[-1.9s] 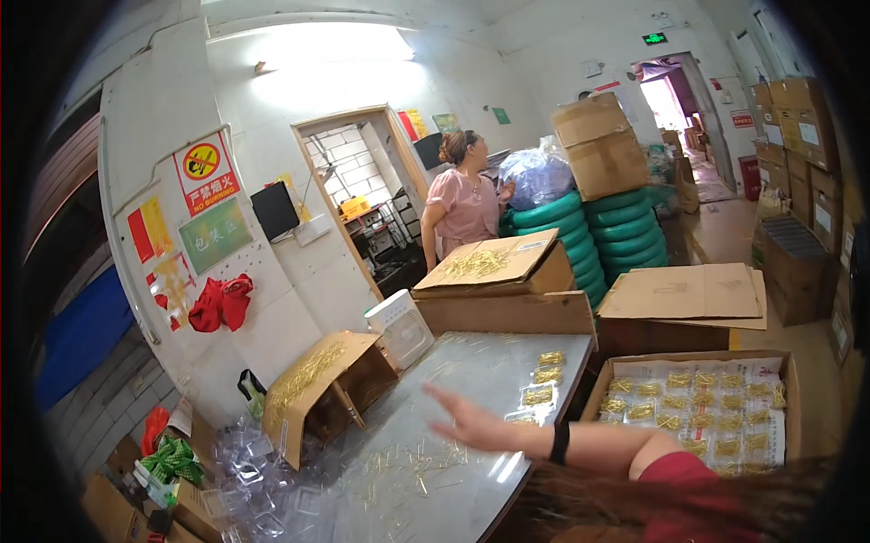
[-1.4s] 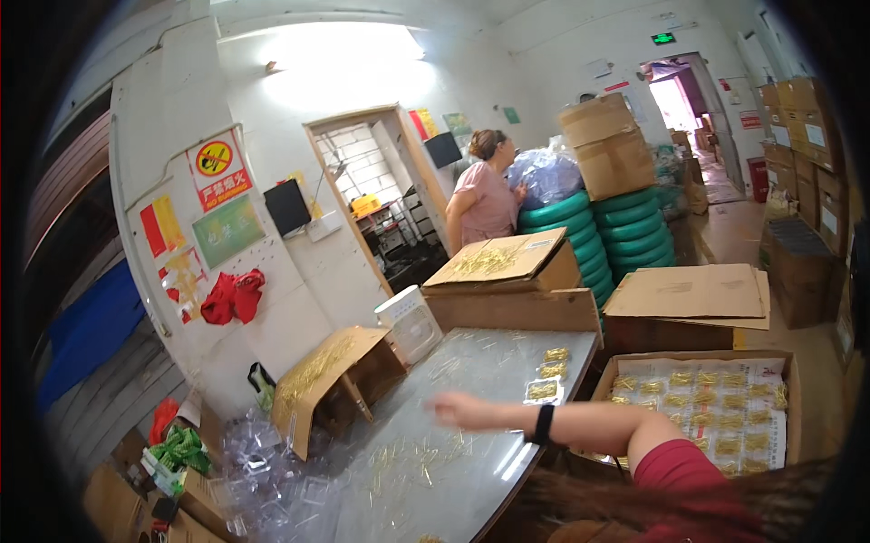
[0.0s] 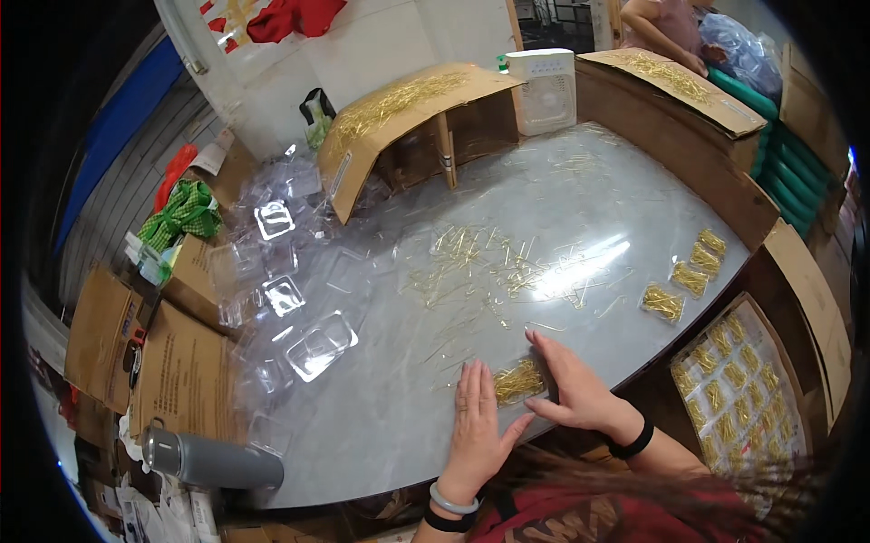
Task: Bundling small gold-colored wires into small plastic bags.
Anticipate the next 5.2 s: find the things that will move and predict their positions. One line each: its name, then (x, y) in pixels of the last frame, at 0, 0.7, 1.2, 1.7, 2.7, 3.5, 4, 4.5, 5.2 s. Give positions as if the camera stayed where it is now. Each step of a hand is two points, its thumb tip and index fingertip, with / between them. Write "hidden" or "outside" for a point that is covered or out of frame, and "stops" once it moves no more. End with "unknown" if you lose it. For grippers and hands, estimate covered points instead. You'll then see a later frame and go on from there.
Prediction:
clear plastic tray filled with gold wires: (517, 381) hidden hidden hidden (520, 378) (508, 385) (521, 387) (500, 395) (517, 395)
left hand: (528, 416)/(485, 366) (519, 410)/(495, 366) (520, 406)/(495, 365) (519, 411)/(495, 369) (532, 409)/(506, 365) (517, 411)/(486, 373) (522, 410)/(503, 376) (526, 425)/(462, 365) (542, 428)/(498, 373)
right hand: (526, 403)/(533, 336) (509, 390)/(506, 345) (505, 362)/(506, 318) (503, 366)/(507, 321) (511, 72)/(533, 24) (532, 379)/(533, 333) (525, 410)/(526, 364) (517, 405)/(508, 367) (521, 424)/(510, 368)

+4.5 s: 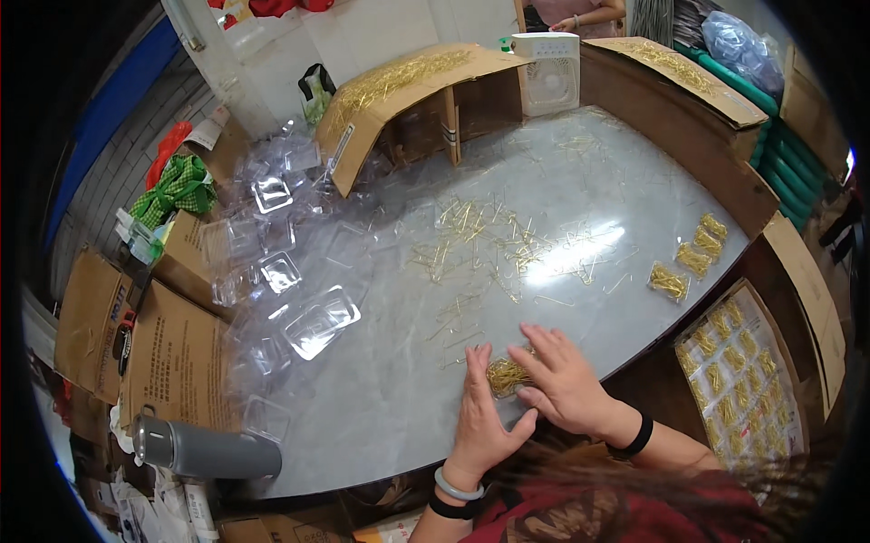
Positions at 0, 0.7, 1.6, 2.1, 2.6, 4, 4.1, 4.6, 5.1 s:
clear plastic tray filled with gold wires: (507, 376) (525, 376) (538, 372) (561, 368) (550, 375) (470, 400) (471, 399) (472, 395) (479, 397)
small bundle of gold wires: hidden hidden hidden hidden hidden hidden hidden (532, 322) (526, 342)
left hand: (533, 407)/(468, 344) (550, 410)/(504, 353) (528, 397)/(507, 353) (547, 390)/(535, 349) (538, 399)/(520, 359) (467, 425)/(446, 384) (466, 421)/(445, 380) (478, 420)/(453, 381) (482, 424)/(458, 386)
right hand: (524, 386)/(515, 346) (527, 407)/(516, 348) (705, 296)/(714, 272) (592, 348)/(590, 325) (569, 357)/(563, 331) (524, 389)/(501, 357) (530, 396)/(511, 360) (514, 379)/(507, 347) (510, 385)/(511, 334)

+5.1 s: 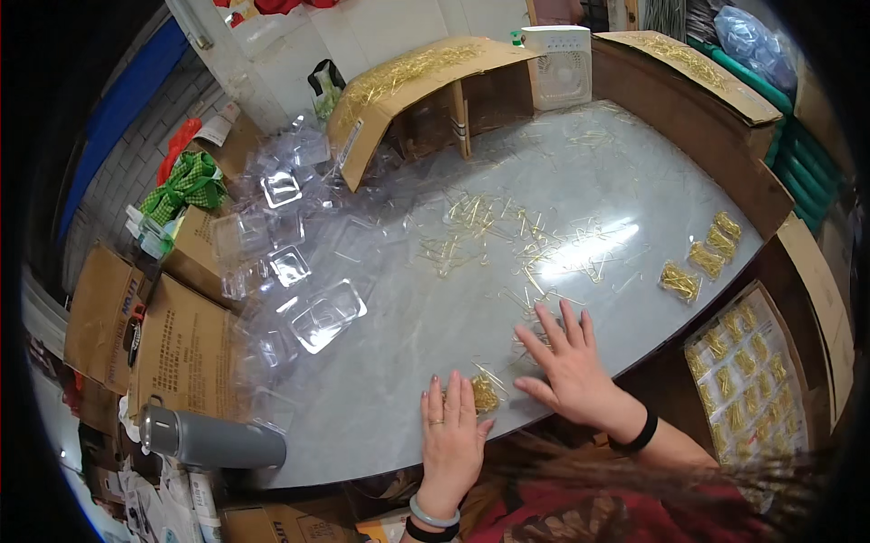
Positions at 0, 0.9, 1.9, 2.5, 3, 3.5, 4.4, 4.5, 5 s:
clear plastic tray filled with gold wires: (483, 394) (430, 378) stops
small bundle of gold wires: (533, 339) (508, 362) (551, 385) (551, 368) (521, 386) (517, 381) (535, 380) stops
left hand: (486, 421)/(464, 382) (475, 438)/(467, 401) (550, 390)/(537, 346) (533, 387)/(539, 347) (517, 415)/(502, 373) (521, 400)/(510, 369) (529, 398)/(525, 368) (531, 396)/(529, 367) (530, 397)/(533, 369)
right hand: (516, 383)/(518, 331) (522, 381)/(507, 355) (566, 404)/(547, 365) (559, 381)/(555, 359) (548, 383)/(537, 371) (545, 400)/(528, 368) (621, 283)/(598, 250) (605, 292)/(583, 262) (575, 326)/(575, 289)

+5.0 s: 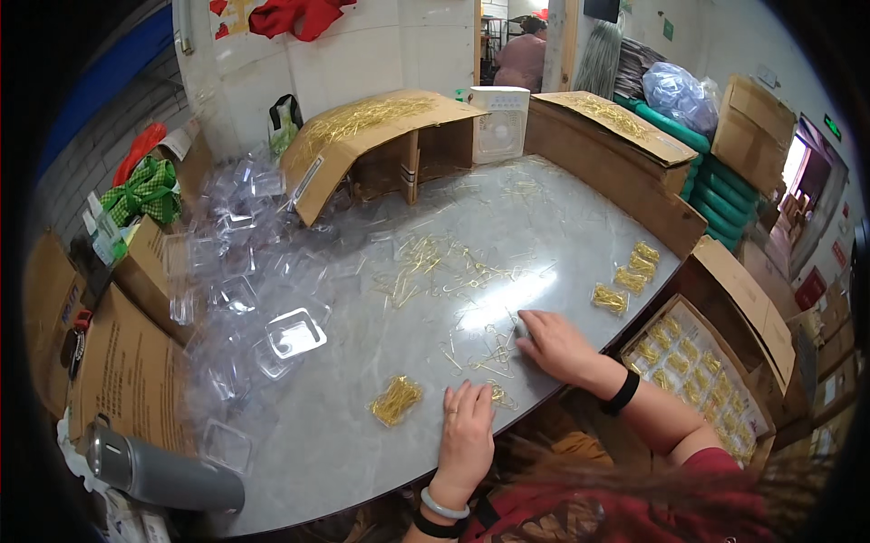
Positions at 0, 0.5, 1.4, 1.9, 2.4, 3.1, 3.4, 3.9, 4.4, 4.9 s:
left hand: (490, 413)/(489, 386) (487, 416)/(488, 390) (490, 417)/(494, 385) (490, 421)/(492, 387) (493, 419)/(493, 389) (484, 418)/(466, 369) (478, 418)/(464, 373) (480, 411)/(469, 374) (484, 413)/(483, 373) (501, 415)/(500, 381)
right hand: (520, 347)/(517, 315) (512, 324)/(492, 306) (508, 378)/(500, 363) (478, 362)/(467, 354) (480, 361)/(450, 363) (509, 415)/(495, 372) (513, 396)/(495, 364) (501, 415)/(479, 368) (533, 415)/(536, 392) (522, 418)/(524, 406)

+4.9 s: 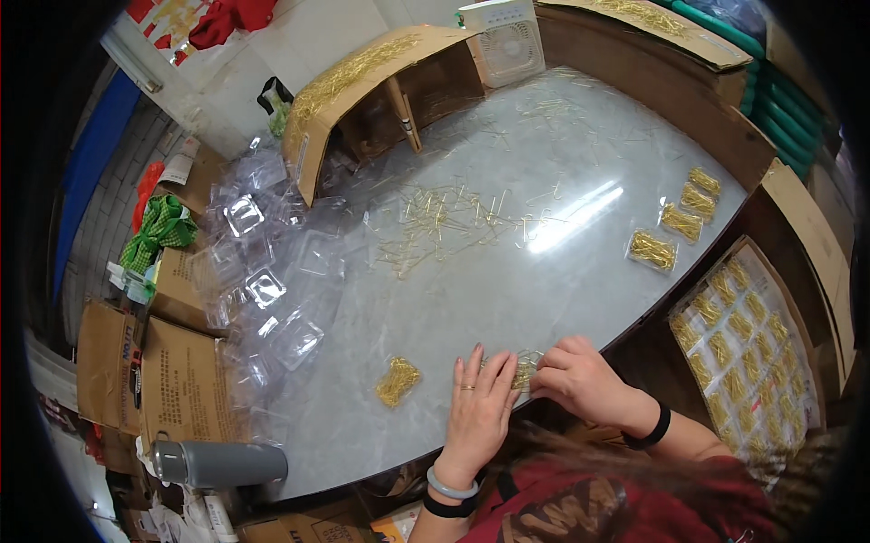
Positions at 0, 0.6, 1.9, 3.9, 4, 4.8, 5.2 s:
clear plastic blister tray: (295, 339) (295, 339) (295, 339) (497, 446) (500, 448) (477, 398) (484, 395)
small bundle of gold wires: (523, 371) hidden (492, 370) (497, 443) (500, 446) (483, 396) (489, 395)
left hand: (515, 392)/(513, 356) (503, 385)/(484, 345) (320, 390)/(323, 383) (497, 452)/(499, 426) (498, 455)/(499, 428) (491, 413)/(459, 378) (491, 415)/(463, 382)
right hand: (537, 396)/(538, 385) (512, 378)/(496, 339) (519, 367)/(494, 355) (531, 447)/(510, 438) (532, 451)/(512, 442) (507, 393)/(486, 384) (515, 421)/(504, 380)

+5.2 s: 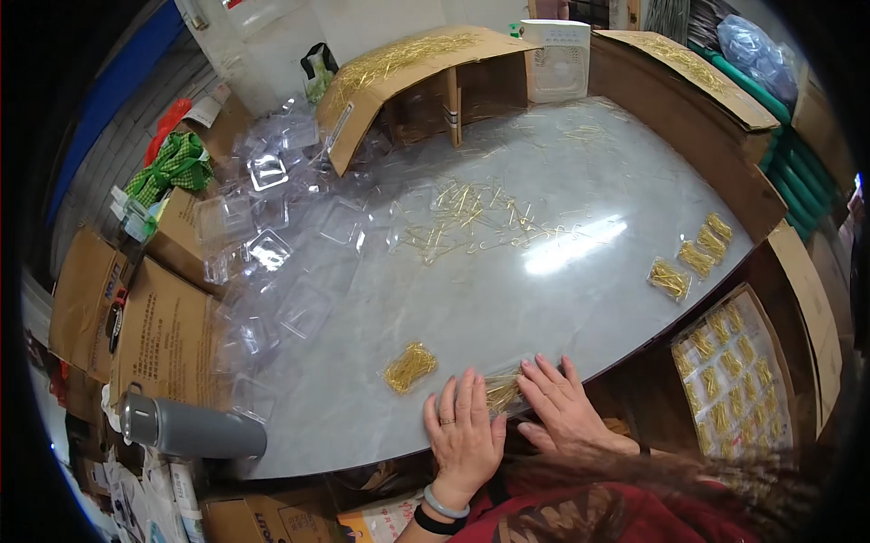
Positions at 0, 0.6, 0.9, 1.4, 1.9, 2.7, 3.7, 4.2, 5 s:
clear plastic blister tray: (502, 392) (506, 391) (500, 393) hidden hidden hidden (510, 374) (508, 375) (463, 356)
small bundle of gold wires: (502, 394) (504, 390) (500, 392) hidden hidden hidden (510, 373) (512, 375) (463, 354)
loose bunch of gold wires: hidden hidden hidden hidden hidden hidden (527, 218) (500, 240) (533, 300)
left hand: (498, 415)/(477, 378) (499, 416)/(474, 375) (498, 412)/(476, 373) (493, 406)/(471, 374) (488, 404)/(465, 374) (500, 397)/(480, 363) (524, 394)/(486, 359) (529, 402)/(487, 366) (472, 389)/(451, 360)
right hand: (523, 424)/(520, 380) (537, 380)/(531, 364) (515, 399)/(514, 373) (488, 379)/(493, 374) (480, 387)/(483, 375) (495, 376)/(496, 350) (567, 202)/(598, 186) (496, 281)/(496, 244) (543, 331)/(541, 297)

